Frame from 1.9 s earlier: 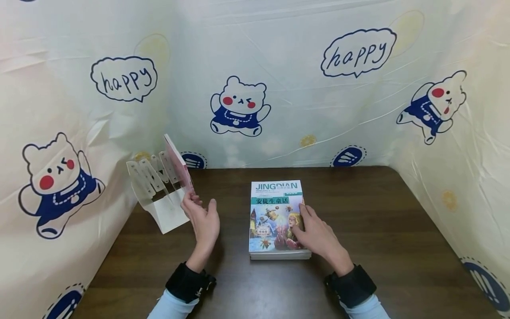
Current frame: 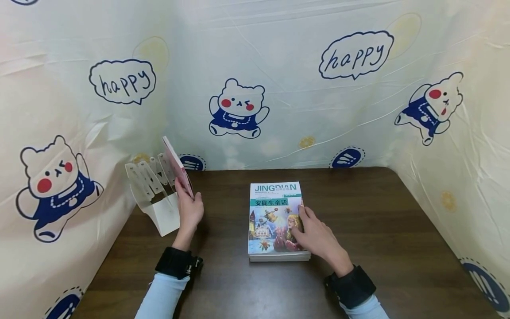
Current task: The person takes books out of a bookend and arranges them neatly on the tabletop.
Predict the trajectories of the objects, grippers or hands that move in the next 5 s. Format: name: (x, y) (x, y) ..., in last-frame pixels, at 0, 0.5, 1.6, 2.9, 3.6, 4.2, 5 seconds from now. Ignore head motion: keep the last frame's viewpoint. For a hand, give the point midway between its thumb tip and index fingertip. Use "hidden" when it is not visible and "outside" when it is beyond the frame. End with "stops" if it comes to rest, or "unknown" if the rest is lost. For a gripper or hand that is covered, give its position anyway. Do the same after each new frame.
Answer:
pink picture book: (179, 171) (179, 172) (179, 175) (180, 182) (178, 185) (175, 186) (174, 189)
left hand: (178, 184) (176, 187) (176, 187) (172, 193) (170, 196) (170, 201) (169, 206)

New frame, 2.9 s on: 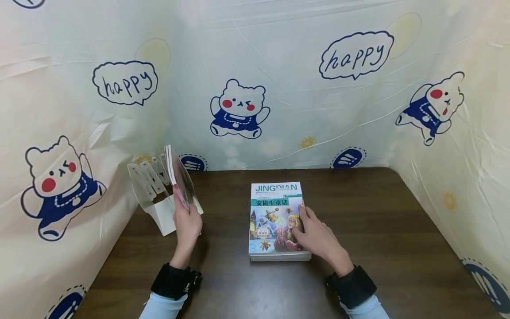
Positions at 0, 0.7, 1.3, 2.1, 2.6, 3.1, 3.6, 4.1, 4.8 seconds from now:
pink picture book: (181, 182) (179, 184) (176, 185) (175, 188) (176, 188) (182, 189) (194, 191) (208, 192) (216, 190)
left hand: (173, 193) (172, 196) (172, 200) (170, 206) (173, 208) (179, 206) (188, 205) (199, 205) (207, 203)

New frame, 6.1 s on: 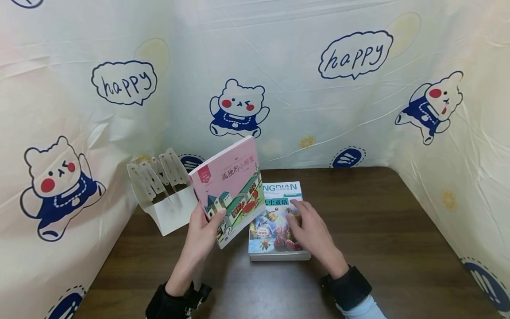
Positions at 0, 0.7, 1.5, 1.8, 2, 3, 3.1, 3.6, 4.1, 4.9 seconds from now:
pink picture book: (229, 191) (242, 195) (245, 196) (246, 195) (247, 196) (256, 200) (256, 200) (258, 201) (261, 202) (271, 205)
left hand: (215, 199) (224, 201) (221, 196) (221, 196) (222, 196) (225, 195) (225, 194) (225, 195) (226, 196) (239, 205)
right hand: (281, 210) (267, 203) (263, 196) (264, 197) (265, 197) (272, 202) (272, 202) (273, 202) (277, 201) (284, 203)

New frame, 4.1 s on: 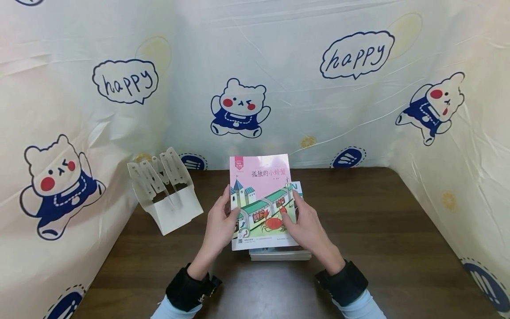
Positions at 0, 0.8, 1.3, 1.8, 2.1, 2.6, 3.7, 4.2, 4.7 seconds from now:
pink picture book: (262, 202) (272, 205) (275, 207) (275, 208) (277, 209) (277, 211) (278, 213) (278, 214) hidden
left hand: (227, 196) (240, 204) (243, 207) (244, 207) (246, 208) stops
right hand: (278, 201) (285, 203) (287, 206) (288, 208) (288, 208) (289, 210) (292, 213) (293, 213) unknown

